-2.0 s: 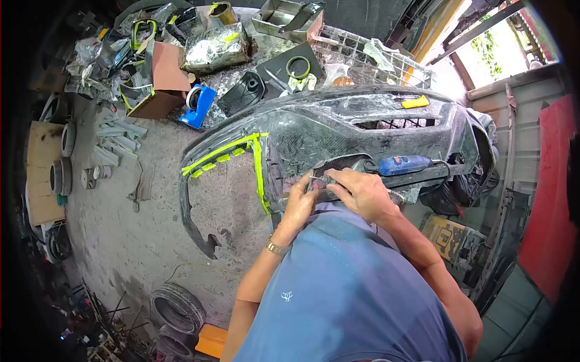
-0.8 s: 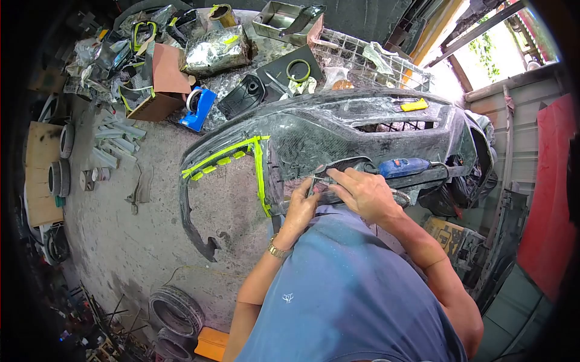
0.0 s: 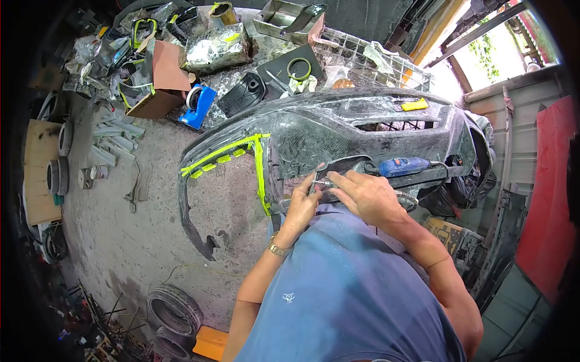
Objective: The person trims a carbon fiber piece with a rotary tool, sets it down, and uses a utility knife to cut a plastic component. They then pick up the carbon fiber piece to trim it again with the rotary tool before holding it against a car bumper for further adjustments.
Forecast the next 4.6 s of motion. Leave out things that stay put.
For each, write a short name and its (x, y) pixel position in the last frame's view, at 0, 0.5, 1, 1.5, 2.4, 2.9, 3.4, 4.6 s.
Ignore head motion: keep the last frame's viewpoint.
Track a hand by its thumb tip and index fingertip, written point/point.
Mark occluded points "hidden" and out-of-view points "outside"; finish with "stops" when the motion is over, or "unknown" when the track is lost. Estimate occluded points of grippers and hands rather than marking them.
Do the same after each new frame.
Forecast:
left hand: (322, 189)/(324, 180) (321, 191)/(324, 175) (321, 190)/(322, 171) (321, 190)/(323, 170) (322, 190)/(325, 183) (321, 199)/(322, 168) stops

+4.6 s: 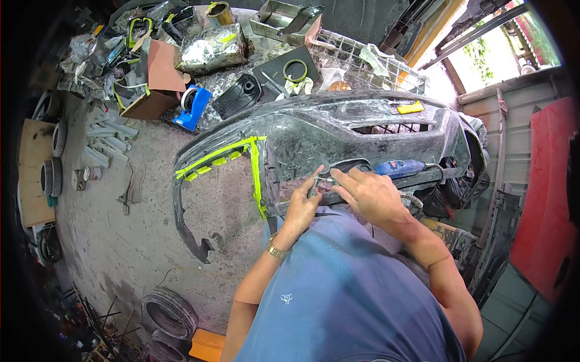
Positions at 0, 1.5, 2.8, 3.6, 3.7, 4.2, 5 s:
slim black rotary tool handpiece: (345, 185) (346, 184) (345, 188) (345, 187) (342, 189) (342, 189) (361, 175)
left hand: (319, 200)/(321, 171) (321, 191)/(323, 180) (321, 197)/(321, 168) (325, 194)/(323, 186) (325, 194)/(324, 186) (324, 196)/(315, 176) (320, 197)/(322, 193)
right hand: (337, 191)/(337, 174) (339, 190)/(337, 173) (337, 196)/(337, 179) (337, 190)/(338, 175) (336, 196)/(335, 182) (335, 197)/(334, 179) (354, 180)/(349, 163)

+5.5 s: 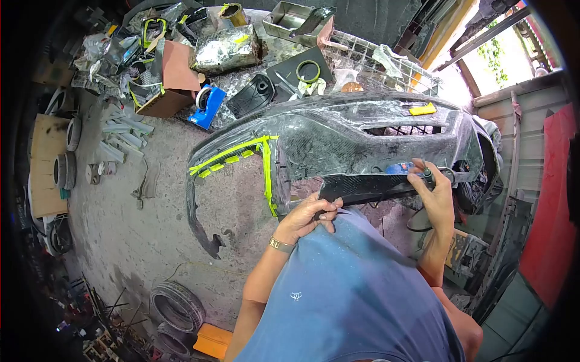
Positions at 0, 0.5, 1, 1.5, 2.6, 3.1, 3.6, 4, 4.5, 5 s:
carbon fiber trim piece: (362, 186) (355, 182) (348, 175) stops
slim black rotary tool handpiece: (429, 178) (414, 175) (359, 194) (338, 199) (338, 198) (338, 196) (339, 194) (337, 201) stops
left hand: (333, 206)/(340, 203) (326, 198)/(330, 200) (322, 193)/(322, 201) (320, 195)/(320, 199) (321, 196)/(321, 198) (320, 197)/(320, 197) (322, 193)/(322, 197) (320, 193)/(318, 190) (320, 196)/(322, 194) (320, 195)/(323, 196)
right hand: (411, 176)/(415, 162) (396, 175)/(399, 174) (352, 200)/(355, 189) (328, 204)/(339, 196) (328, 203)/(337, 196) (328, 201)/(338, 193) (329, 199)/(338, 191) (327, 207)/(334, 198) stops

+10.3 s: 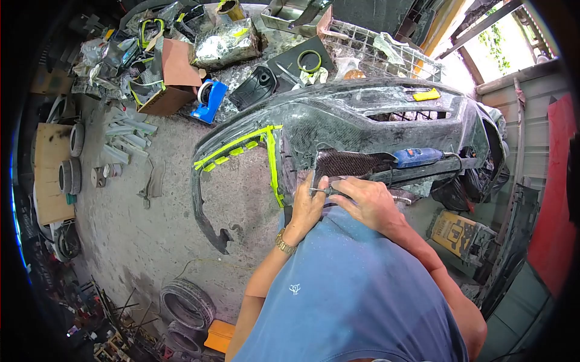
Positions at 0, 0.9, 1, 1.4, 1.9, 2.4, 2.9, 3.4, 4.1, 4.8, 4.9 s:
carbon fiber trim piece: (349, 164) (350, 165) (349, 165) (349, 165) (348, 164) (349, 164) (348, 164) (348, 164) (348, 173) (364, 182) (362, 181)
slim black rotary tool handpiece: (340, 193) (340, 193) (340, 193) (340, 193) (339, 192) (339, 192) (338, 194) (339, 194) (398, 179) (449, 170) (448, 172)
left hand: (324, 178)/(322, 179) (327, 178)/(327, 181) (327, 178)/(326, 181) (325, 180)/(318, 173) (326, 179)/(325, 180) (323, 179)/(321, 183) (325, 179)/(323, 177) (326, 178)/(324, 179) (328, 181)/(325, 188) (329, 187)/(327, 194) (330, 191)/(331, 192)

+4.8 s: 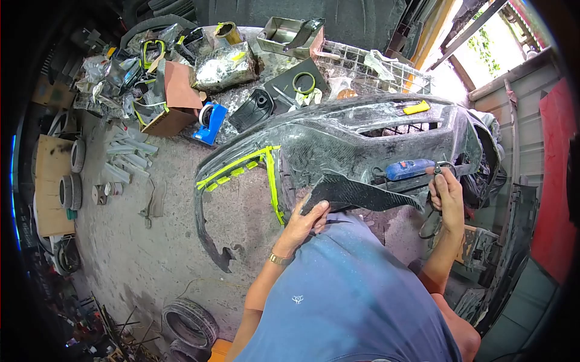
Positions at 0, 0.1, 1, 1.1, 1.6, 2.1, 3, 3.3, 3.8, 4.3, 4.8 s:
carbon fiber trim piece: (358, 195) (356, 194) (349, 191) (351, 194) (363, 207) (377, 208) (347, 197) (338, 191) (328, 190) (328, 176) (314, 148)
slim black rotary tool handpiece: (439, 176) (438, 179) (412, 181) (435, 183) (415, 201) (416, 200) (390, 183) (378, 177) (369, 179) (398, 146) (324, 182)
left hand: (326, 201)/(324, 208) (327, 205)/(328, 206) (317, 200)/(318, 205) (317, 200)/(316, 209) (338, 210)/(334, 213) (348, 210)/(328, 194) (307, 196)/(302, 177) (295, 187)/(295, 166) (295, 186)/(286, 161) (291, 176)/(299, 182) (285, 175)/(284, 165)
right hand: (437, 175)/(428, 170) (436, 176)/(427, 171) (398, 185)/(399, 178) (420, 178)/(420, 174) (398, 215)/(386, 197) (403, 215)/(390, 206) (379, 198)/(364, 196) (369, 189)/(355, 187) (354, 190)/(350, 187) (387, 141)/(379, 138) (321, 186)/(322, 174)

